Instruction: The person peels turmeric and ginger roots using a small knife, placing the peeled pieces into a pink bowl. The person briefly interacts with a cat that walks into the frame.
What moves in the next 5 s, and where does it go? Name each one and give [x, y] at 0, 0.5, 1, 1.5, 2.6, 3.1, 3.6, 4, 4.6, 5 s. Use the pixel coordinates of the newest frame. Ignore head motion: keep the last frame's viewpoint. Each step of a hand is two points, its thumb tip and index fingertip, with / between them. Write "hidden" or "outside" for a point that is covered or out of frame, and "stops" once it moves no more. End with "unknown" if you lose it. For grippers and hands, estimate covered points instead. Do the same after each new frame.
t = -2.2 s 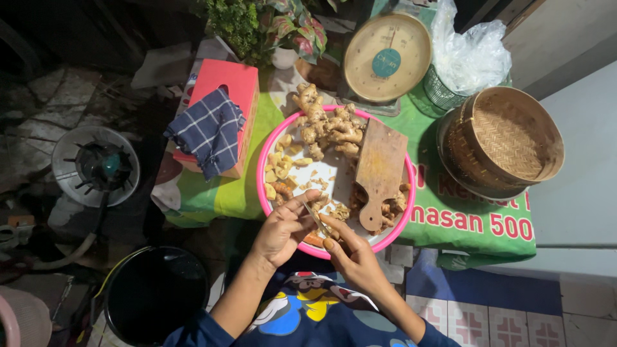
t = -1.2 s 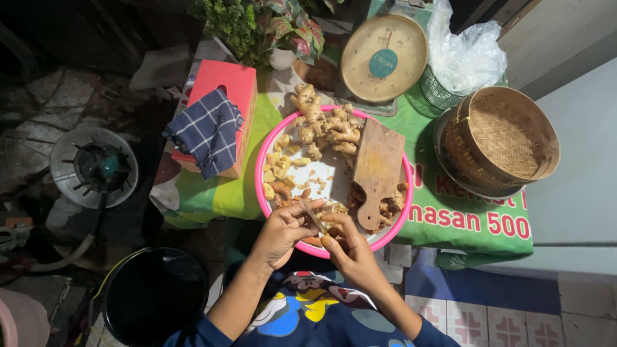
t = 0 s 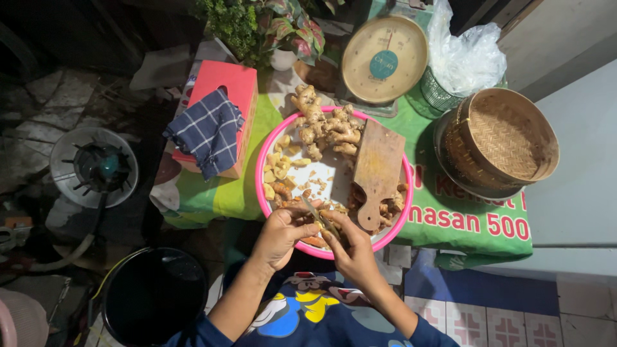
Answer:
small paring knife: [321, 223] [324, 218] [342, 207] [335, 203] [266, 221] [215, 139] [264, 176] [302, 206] [316, 224] [308, 222]
small partly peeled ginger piece: [321, 221] [321, 221] [311, 207] [302, 210] [182, 215] [196, 180] [209, 179] [273, 204] [300, 213] [293, 213]
left hand: [316, 227]/[320, 208] [318, 226]/[320, 209] [302, 219]/[309, 200] [302, 220]/[304, 207] [185, 206]/[181, 203] [204, 180]/[201, 171] [218, 186]/[214, 175] [272, 212]/[276, 196] [295, 213]/[302, 203] [293, 213]/[299, 204]
right hand: [325, 233]/[326, 212] [327, 229]/[327, 212] [350, 219]/[339, 206] [317, 214]/[317, 217] [255, 229]/[254, 216] [212, 152]/[218, 139] [249, 180]/[246, 149] [306, 219]/[302, 208] [319, 236]/[320, 205] [312, 236]/[311, 209]

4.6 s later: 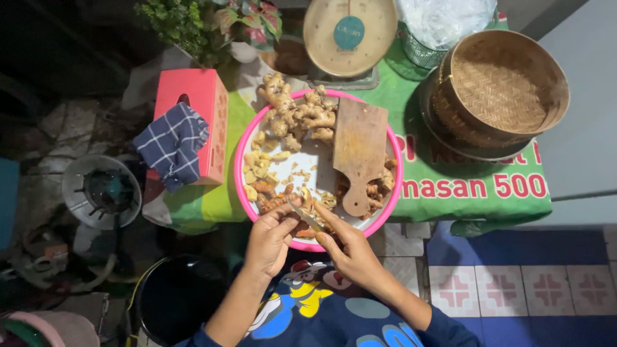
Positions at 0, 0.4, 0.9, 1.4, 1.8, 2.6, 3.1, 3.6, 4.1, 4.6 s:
small paring knife: [314, 225] [306, 224] [301, 220] [300, 219] [302, 218] [314, 216] [300, 217] [307, 218] [315, 220] [337, 210]
small partly peeled ginger piece: [300, 214] [292, 215] [294, 218] [294, 219] [297, 219] [293, 212] [295, 223] [303, 220] [312, 223] [300, 218]
left hand: [294, 215]/[301, 203] [291, 216]/[297, 205] [292, 220]/[298, 214] [293, 220]/[299, 214] [294, 221]/[300, 221] [289, 218]/[292, 207] [295, 224]/[296, 214] [299, 225]/[301, 218] [309, 228]/[312, 220] [292, 223]/[297, 202]
right hand: [319, 236]/[316, 204] [313, 237]/[307, 210] [310, 234]/[307, 214] [311, 233]/[309, 216] [310, 229]/[309, 214] [319, 219]/[310, 208] [308, 228]/[303, 209] [312, 225]/[306, 207] [321, 223]/[315, 211] [338, 207]/[331, 211]

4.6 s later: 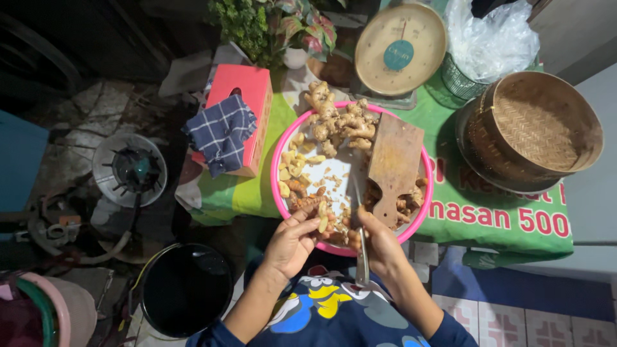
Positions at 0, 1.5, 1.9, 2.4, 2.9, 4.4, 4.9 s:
small paring knife: [359, 214] [325, 222] [326, 223] [328, 222] [331, 222] [325, 226] [325, 226]
small partly peeled ginger piece: [322, 218] [321, 223] [323, 226] [326, 227] [327, 230] [317, 224] [318, 225]
left hand: [315, 221]/[321, 201] [317, 222]/[319, 205] [318, 224]/[322, 207] [320, 228]/[321, 213] [323, 231]/[326, 216] [316, 226]/[321, 211] [316, 224]/[320, 211]
right hand: [360, 211]/[352, 215] [331, 236]/[329, 215] [332, 236]/[329, 215] [333, 236]/[331, 214] [335, 234]/[333, 217] [332, 239]/[330, 214] [332, 239]/[328, 214]

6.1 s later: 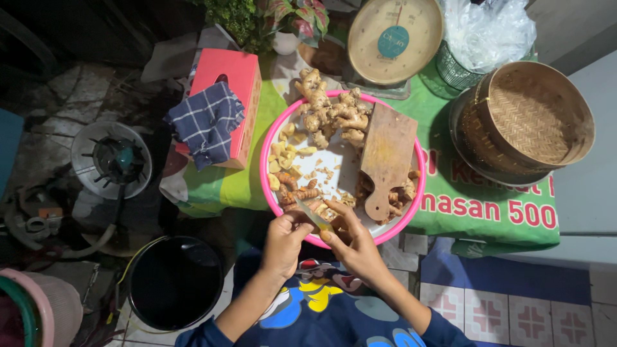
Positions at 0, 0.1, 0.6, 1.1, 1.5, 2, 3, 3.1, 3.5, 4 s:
small paring knife: [318, 221] [323, 215] [317, 219] [328, 211] [329, 215] [330, 211] [330, 211] [324, 219] [342, 207] [340, 207]
left hand: [313, 223]/[317, 205] [317, 222]/[320, 209] [314, 223]/[317, 207] [313, 221]/[315, 207] [311, 220]/[313, 204] [311, 221]/[312, 210] [313, 222]/[313, 210] [314, 221]/[312, 210] [310, 216]/[311, 205] [306, 212]/[307, 199]
right hand: [324, 232]/[326, 203] [324, 228]/[326, 202] [322, 232]/[326, 204] [331, 220]/[328, 204] [333, 222]/[329, 203] [334, 222]/[323, 206] [335, 220]/[327, 205] [329, 229]/[327, 206] [346, 214]/[333, 205] [340, 219]/[328, 211]

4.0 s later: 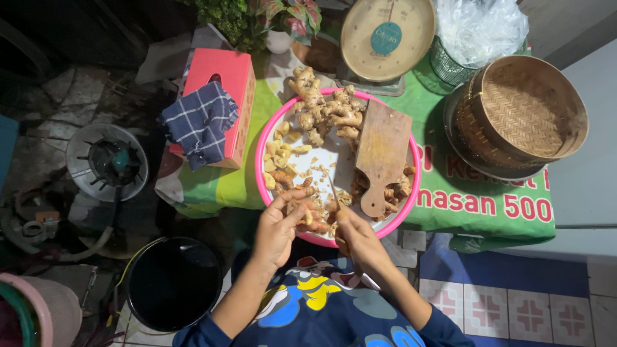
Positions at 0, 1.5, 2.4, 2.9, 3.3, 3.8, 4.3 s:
small paring knife: [337, 204] [313, 225] [333, 211] [329, 212] [320, 222] [322, 219] [322, 211]
small partly peeled ginger piece: [306, 212] [307, 215] [305, 205] [311, 205] [313, 200] [318, 201] [319, 212]
left hand: [303, 209]/[304, 196] [303, 214]/[308, 197] [303, 207]/[307, 188] [299, 206]/[302, 198] [305, 214]/[302, 207] [312, 218]/[308, 213] [315, 220]/[312, 217]
right hand: [337, 216]/[325, 208] [323, 240]/[317, 220] [340, 225]/[329, 208] [331, 227]/[333, 196] [321, 236]/[318, 206] [323, 233]/[320, 205] [325, 226]/[329, 202]

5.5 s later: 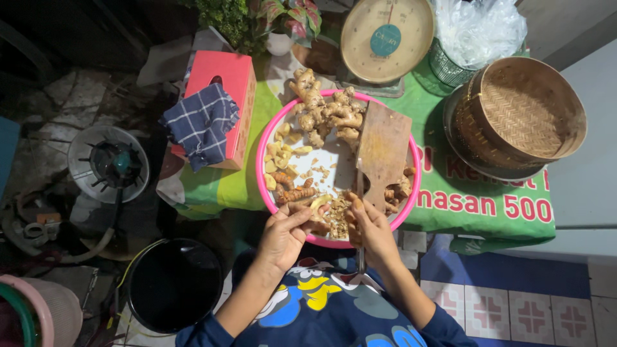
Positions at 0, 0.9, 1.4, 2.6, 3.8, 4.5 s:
small paring knife: [360, 198] [336, 212] [321, 222] [324, 218] [340, 206] [321, 221]
small partly peeled ginger piece: [317, 205] [312, 205] [304, 203] [313, 214] [317, 208] [304, 203]
left hand: [306, 210]/[305, 207] [312, 215]/[311, 196] [307, 214]/[302, 196] [318, 222]/[312, 211] [316, 217]/[313, 199] [310, 212]/[306, 197]
right hand: [355, 206]/[348, 207] [338, 220]/[325, 202] [327, 236]/[323, 206] [328, 229]/[325, 211] [345, 213]/[336, 201] [326, 232]/[323, 205]

